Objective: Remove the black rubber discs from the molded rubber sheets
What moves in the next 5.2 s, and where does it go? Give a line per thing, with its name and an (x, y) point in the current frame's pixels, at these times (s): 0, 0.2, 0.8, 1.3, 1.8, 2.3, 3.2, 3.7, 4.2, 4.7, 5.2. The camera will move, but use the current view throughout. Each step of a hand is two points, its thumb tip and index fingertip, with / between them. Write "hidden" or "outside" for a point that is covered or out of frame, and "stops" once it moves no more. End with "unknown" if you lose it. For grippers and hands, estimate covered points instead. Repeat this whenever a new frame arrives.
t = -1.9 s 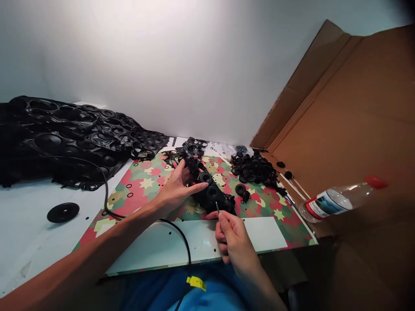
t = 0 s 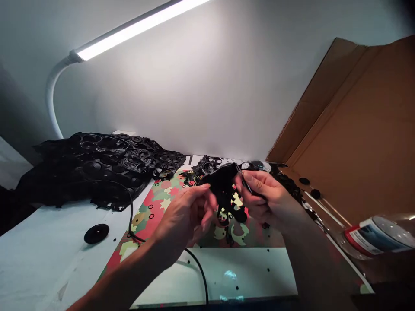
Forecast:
small black molded rubber sheet: (224, 192) (215, 228) (219, 240) (217, 241) (212, 243) (214, 246) stops
metal tweezers: (246, 184) (237, 218) (245, 268) (256, 272) (261, 270) (262, 273) (260, 275) stops
left hand: (211, 184)/(217, 208) (201, 217)/(207, 251) (226, 259)/(234, 248) (237, 260)/(247, 255) (232, 272)/(247, 269) (239, 271)/(248, 272) (240, 272)/(247, 281) (240, 271)/(247, 282) (240, 270)/(248, 277) (237, 271)/(247, 279) (240, 273)/(249, 276)
right hand: (243, 174)/(240, 191) (236, 211)/(233, 232) (253, 266)/(256, 302) (261, 271)/(255, 305) (265, 268)/(259, 301) (266, 272)/(266, 303) (263, 277)/outside (262, 278)/outside (261, 273)/outside (262, 275)/outside (260, 275)/outside

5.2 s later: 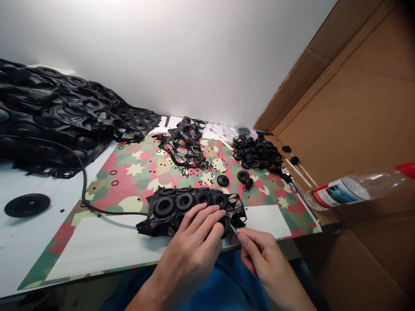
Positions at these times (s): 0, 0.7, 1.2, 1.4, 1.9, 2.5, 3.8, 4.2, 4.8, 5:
metal tweezers: (235, 231) (233, 241) (239, 236) (243, 227) (235, 237) (231, 234) hidden hidden (231, 231) (237, 222)
black rubber disc: hidden hidden (220, 220) (220, 220) (220, 220) (220, 220) (223, 230) (225, 216) (223, 207) (227, 216)
left hand: (217, 232)/(225, 234) (209, 241)/(221, 239) (205, 225)/(213, 224) (207, 226)/(216, 219) (209, 229)/(218, 231) (210, 232)/(221, 239) (200, 242)/(220, 238) (202, 225)/(220, 225) (214, 210)/(218, 213) (213, 220)/(224, 220)
right hand: (236, 231)/(247, 260) (234, 240)/(234, 267) (240, 241)/(237, 259) (247, 225)/(248, 249) (240, 240)/(235, 269) (236, 231)/(231, 271) (224, 240)/(232, 269) (216, 243)/(220, 265) (235, 229)/(241, 259) (244, 219)/(249, 247)

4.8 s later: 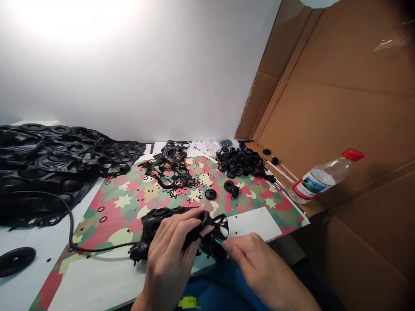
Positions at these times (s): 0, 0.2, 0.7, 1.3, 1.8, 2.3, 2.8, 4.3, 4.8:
metal tweezers: (220, 243) (224, 232) (245, 240) (219, 241) (211, 238) (213, 248) (205, 247) (232, 241) (249, 164)
black rubber disc: (202, 220) (207, 228) (207, 240) (207, 246) (204, 251) (204, 251) (202, 252) (226, 239) (240, 166)
left hand: (199, 225)/(201, 227) (199, 235)/(207, 232) (195, 257)/(211, 249) (196, 262)/(211, 252) (182, 259)/(199, 238) (179, 259)/(198, 244) (176, 257)/(197, 244) (178, 231)/(192, 225) (163, 244)/(170, 232)
right hand: (222, 239)/(235, 269) (228, 227)/(239, 254) (247, 238)/(257, 260) (217, 235)/(238, 256) (210, 234)/(239, 248) (213, 244)/(242, 259) (203, 244)/(235, 260) (234, 239)/(243, 272) (248, 168)/(254, 173)

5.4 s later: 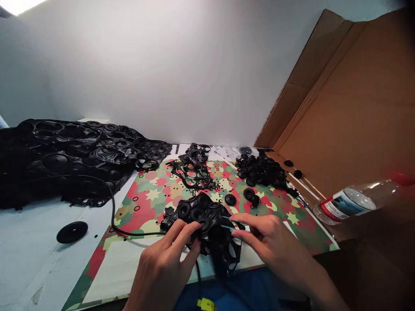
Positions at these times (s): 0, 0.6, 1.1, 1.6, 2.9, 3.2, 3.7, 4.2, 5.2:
metal tweezers: (230, 224) (224, 247) (228, 246) (226, 245) (222, 238) (221, 240) (221, 237) (221, 240) (238, 245)
black rubber disc: hidden (209, 235) (209, 235) (209, 235) (209, 235) (209, 235) (209, 235) (209, 231) (208, 225)
left hand: (192, 235)/(199, 228) (194, 244)/(211, 238) (190, 244)/(205, 244) (194, 245)/(209, 246) (203, 247)/(211, 239) (204, 247)/(212, 238) (202, 241)/(209, 233) (205, 245)/(212, 235) (198, 232)/(206, 227)
right hand: (233, 230)/(227, 224) (236, 246)/(232, 273) (235, 245)/(233, 267) (231, 240)/(238, 263) (227, 235)/(242, 260) (224, 237)/(241, 259) (226, 231)/(241, 256) (225, 237)/(243, 263) (244, 234)/(249, 254)

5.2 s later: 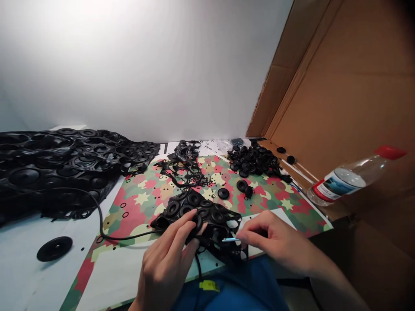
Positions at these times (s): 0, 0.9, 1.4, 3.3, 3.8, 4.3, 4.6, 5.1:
small black molded rubber sheet: (200, 221) (197, 222) (200, 228) (216, 228) (217, 231) (215, 238) (211, 240) (189, 197)
metal tweezers: (231, 239) (200, 228) (206, 235) hidden hidden (268, 163) (257, 144) (214, 165)
black rubber disc: (196, 224) (195, 233) hidden hidden hidden (260, 165) hidden hidden
left hand: (189, 232)/(196, 226) (185, 250)/(191, 244) (199, 210)/(209, 192) (205, 213)/(215, 193) (207, 212)/(217, 194) (216, 213)/(219, 208) (222, 224)/(221, 205) (191, 167)/(183, 170)
right hand: (235, 228)/(242, 246) (201, 227)/(222, 236) (207, 231)/(220, 237) unknown

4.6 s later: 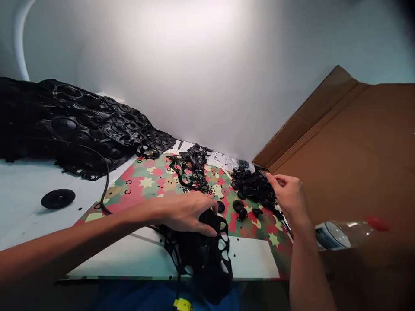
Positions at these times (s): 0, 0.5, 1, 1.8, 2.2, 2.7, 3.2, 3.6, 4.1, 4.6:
small black molded rubber sheet: (200, 246) (194, 197) (194, 199) stops
metal tweezers: (265, 174) (223, 177) (214, 178) (208, 187) (208, 184) stops
left hand: (215, 234)/(218, 216) (206, 171)/(196, 171) (201, 181)/(196, 172) (203, 190)/(205, 175) (204, 186)/(204, 172) (203, 186)/(205, 173) (205, 186)/(204, 173) (204, 183)/(203, 171) (205, 185)/(203, 173) (202, 185)/(202, 175)
right hand: (266, 174)/(267, 184) (226, 174)/(226, 182) (217, 180)/(219, 189) (211, 186)/(215, 195) (213, 183)/(214, 193) (215, 183)/(213, 191) (214, 183)/(212, 190) (216, 183)/(215, 193) (214, 184)/(214, 193) (211, 182)/(214, 191)

